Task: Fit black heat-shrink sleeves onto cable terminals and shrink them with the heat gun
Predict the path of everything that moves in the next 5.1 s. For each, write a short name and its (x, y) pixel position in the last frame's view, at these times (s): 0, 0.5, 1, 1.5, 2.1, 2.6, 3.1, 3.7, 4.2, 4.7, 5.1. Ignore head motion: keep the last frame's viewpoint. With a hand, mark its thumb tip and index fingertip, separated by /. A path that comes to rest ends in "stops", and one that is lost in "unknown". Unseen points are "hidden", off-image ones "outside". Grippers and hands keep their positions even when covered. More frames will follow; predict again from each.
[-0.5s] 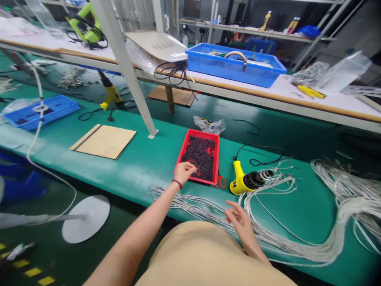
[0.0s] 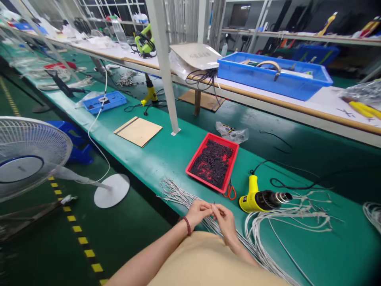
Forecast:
grey cable with terminal wires: hidden (189, 205) (188, 206) (205, 216) (221, 230) (215, 232) (214, 230) (216, 227) (218, 229) (216, 232) (214, 229)
small black heat-shrink sleeve: (212, 207) (209, 209) (212, 217) (233, 200) (249, 201) (243, 199) (240, 197) (240, 194) (231, 198) (224, 201) (221, 198)
left hand: (214, 209)/(213, 212) (184, 190)/(182, 190) (179, 185)/(180, 181) (207, 198)/(205, 187) (223, 223)/(220, 225) (219, 226)/(217, 227) (218, 224)/(217, 226) (220, 220)/(218, 220) (224, 218)/(221, 219) (224, 219)/(219, 222) (223, 217)/(215, 221)
right hand: (213, 205)/(210, 208) (209, 208)/(206, 212) (213, 216)/(211, 222) (235, 201)/(234, 202) (256, 201)/(253, 198) (250, 199)/(247, 196) (245, 196)/(244, 193) (245, 192)/(242, 189) (235, 196)/(232, 189) (225, 202)/(223, 194) (231, 205)/(238, 188)

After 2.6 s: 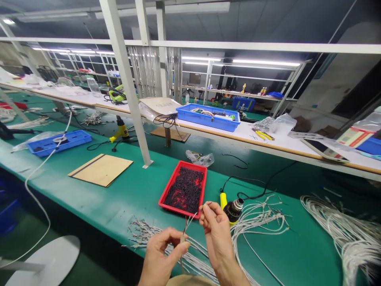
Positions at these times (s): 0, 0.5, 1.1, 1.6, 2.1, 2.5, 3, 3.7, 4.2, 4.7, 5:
grey cable with terminal wires: (182, 248) (180, 247) (183, 243) (184, 244) (183, 248) (182, 247) (188, 243) (196, 244) (199, 240) (221, 244) (230, 250)
small black heat-shrink sleeve: (201, 208) (198, 207) (199, 205) (192, 210) (188, 215) (187, 215) hidden hidden hidden hidden hidden
left hand: (186, 242)/(185, 245) (186, 240)/(184, 243) (187, 236)/(186, 238) (190, 233)/(188, 236) (190, 234)/(187, 238) (189, 232)/(183, 240) (193, 227)/(190, 226) (202, 227)/(196, 231) (206, 221)/(201, 225) (212, 218)/(214, 207) (215, 215)/(215, 213)
right hand: (204, 205)/(205, 205) (201, 204)/(202, 203) (201, 201)/(201, 200) (194, 207)/(194, 203) (187, 214)/(187, 210) (192, 216)/(197, 200) (196, 220)/(196, 220) (202, 228)/(198, 227) (202, 227)/(199, 228) (218, 230)/(215, 233) (225, 233)/(222, 235)

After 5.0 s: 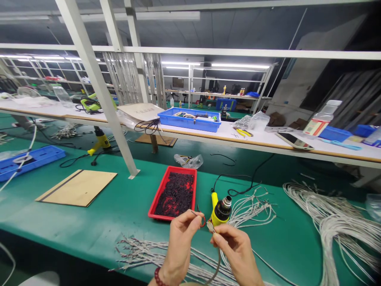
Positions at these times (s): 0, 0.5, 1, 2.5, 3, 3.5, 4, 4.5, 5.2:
grey cable with terminal wires: (218, 251) (217, 252) (216, 250) (239, 254) (233, 264) (232, 262) (232, 260) (232, 259) (233, 255)
left hand: (201, 217)/(202, 216) (200, 217)/(201, 220) (199, 215)/(199, 215) (220, 232)/(220, 228) (210, 222)/(210, 223) (210, 222)/(211, 223) (212, 221)/(212, 223) (211, 219)/(212, 222) (211, 219)/(212, 217)
right hand: (213, 234)/(210, 236) (212, 234)/(209, 237) (211, 232)/(209, 235) (233, 233)/(232, 237) (225, 243)/(225, 249) (225, 243)/(224, 248) (225, 241)/(224, 245) (224, 239)/(224, 244) (227, 236)/(227, 239)

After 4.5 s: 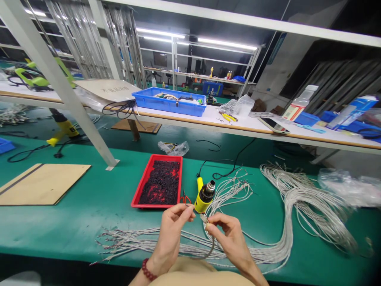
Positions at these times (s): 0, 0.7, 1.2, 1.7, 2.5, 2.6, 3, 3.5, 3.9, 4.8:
grey cable with terminal wires: (213, 241) (215, 238) (214, 238) (213, 240) (217, 225) (216, 224) (215, 222) (218, 228) (211, 232) (213, 229)
left hand: (194, 208)/(195, 210) (194, 207)/(195, 205) (195, 205)/(196, 204) (194, 206)/(196, 206) (187, 226)/(186, 228) (185, 231)/(184, 233) (180, 242)/(177, 243) (191, 221)/(192, 220) (198, 204)/(199, 206) (195, 204)/(197, 203)
right hand: (207, 224)/(206, 228) (210, 220)/(209, 223) (209, 221)/(209, 225) (208, 223)/(208, 227) (226, 197)/(224, 196) (224, 196)/(221, 195) (221, 193)/(218, 194) (218, 206)/(215, 208) (209, 217)/(207, 217) (212, 212)/(209, 212)

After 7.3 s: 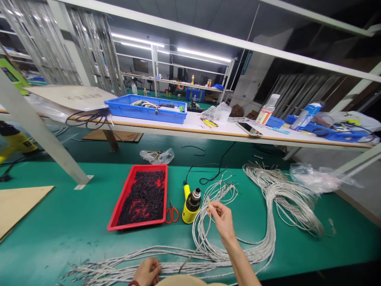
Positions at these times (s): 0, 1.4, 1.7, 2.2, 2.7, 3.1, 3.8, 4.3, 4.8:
grey cable with terminal wires: (205, 232) (202, 229) (202, 228) (201, 228) (205, 232) (203, 225) (197, 226) stops
right hand: (209, 205)/(207, 206) (204, 202)/(203, 202) (204, 201)/(202, 201) (203, 200)/(202, 201) (208, 205)/(207, 206) (213, 201)/(211, 200) (208, 195)/(206, 198) stops

